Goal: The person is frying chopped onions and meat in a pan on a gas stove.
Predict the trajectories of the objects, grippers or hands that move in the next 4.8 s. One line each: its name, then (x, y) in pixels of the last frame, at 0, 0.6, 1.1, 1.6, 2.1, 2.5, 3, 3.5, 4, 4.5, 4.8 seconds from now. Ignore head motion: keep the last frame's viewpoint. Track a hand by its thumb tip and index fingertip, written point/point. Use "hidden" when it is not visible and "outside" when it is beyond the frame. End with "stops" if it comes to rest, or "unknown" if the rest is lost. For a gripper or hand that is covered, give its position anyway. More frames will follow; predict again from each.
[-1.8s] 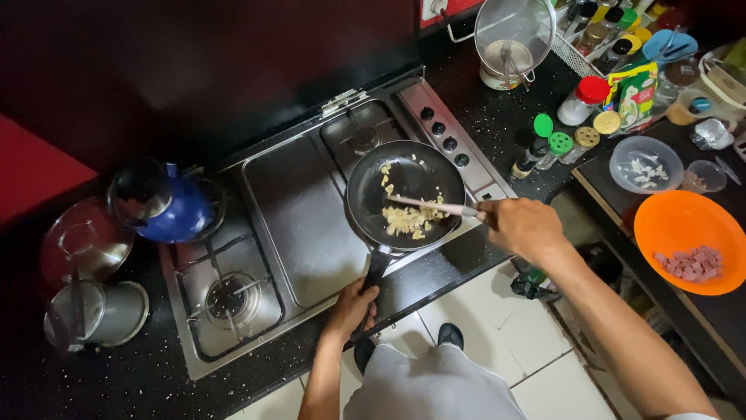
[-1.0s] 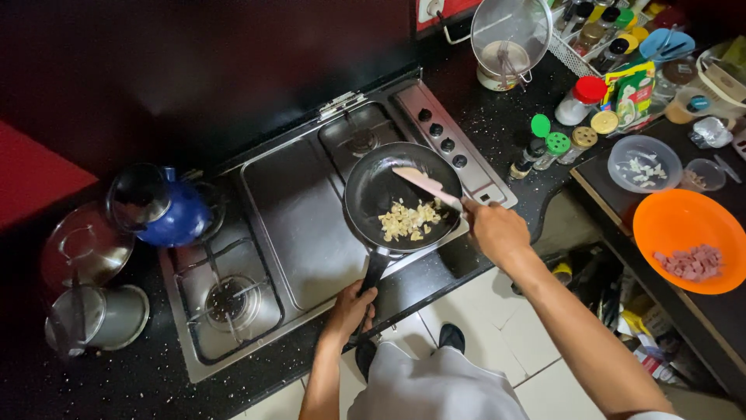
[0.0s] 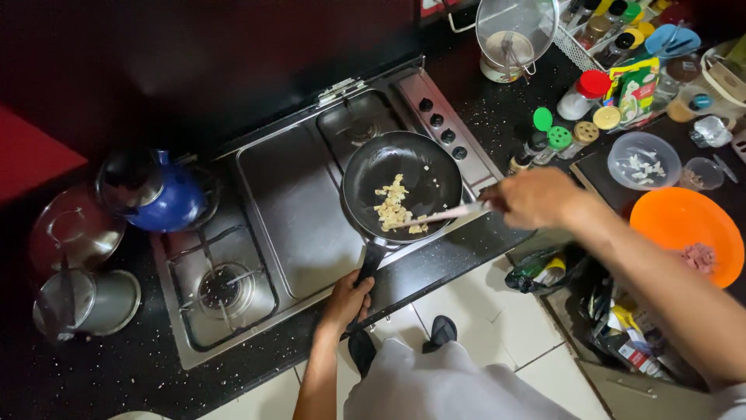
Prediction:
pink spatula with grey handle: (443, 215) (442, 198) (444, 202) (444, 208) (432, 225) (441, 209) (453, 185) (455, 202) (447, 208) (448, 208) (455, 205)
chopped onions: (394, 207) (400, 199) (404, 195) (399, 196) (408, 193) (405, 195) stops
right hand: (508, 214)/(511, 204) (499, 201)/(485, 195) (511, 210)/(511, 208) (498, 223)/(485, 209) (485, 245)/(478, 228) (485, 239)/(480, 220) (484, 222)/(483, 206) (493, 245)/(495, 232) (480, 249)/(482, 237) (488, 251)/(489, 244) (492, 252)/(494, 245)

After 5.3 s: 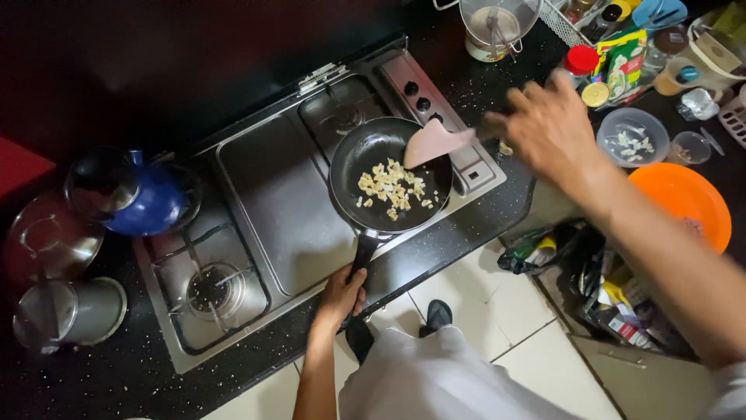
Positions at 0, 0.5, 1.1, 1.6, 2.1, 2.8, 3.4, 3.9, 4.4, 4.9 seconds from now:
pink spatula with grey handle: (452, 140) (453, 175) (430, 202) (434, 190) (434, 170) (434, 191) (418, 190) (418, 190) (397, 185) (425, 212)
chopped onions: (390, 186) (392, 188) (385, 182) (377, 177) (383, 179) (380, 178) (390, 165) (385, 169) (391, 181) (394, 185)
right hand: (516, 129)/(502, 125) (497, 128)/(501, 123) (488, 215)/(482, 202) (482, 212)/(471, 194) (477, 200)/(474, 184) (483, 223)/(480, 204) (455, 232)/(446, 207) (459, 227)/(449, 204) (447, 213)/(433, 191) (488, 240)/(484, 223)

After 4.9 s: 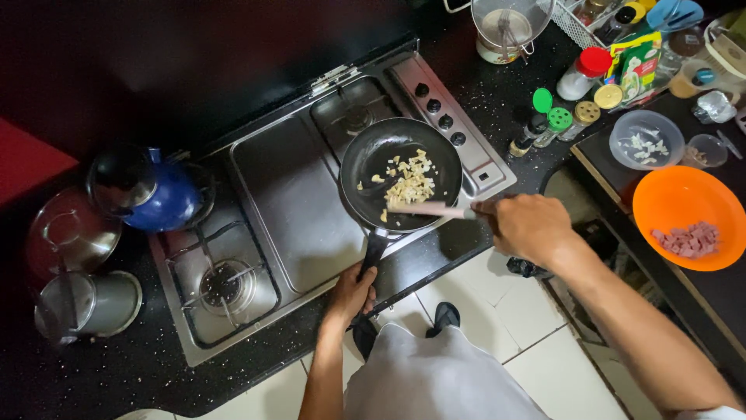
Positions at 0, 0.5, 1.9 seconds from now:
pink spatula with grey handle: (438, 210) (449, 176) (447, 168)
right hand: (501, 238)/(498, 221) (488, 220)/(480, 194) (485, 234)/(485, 213)

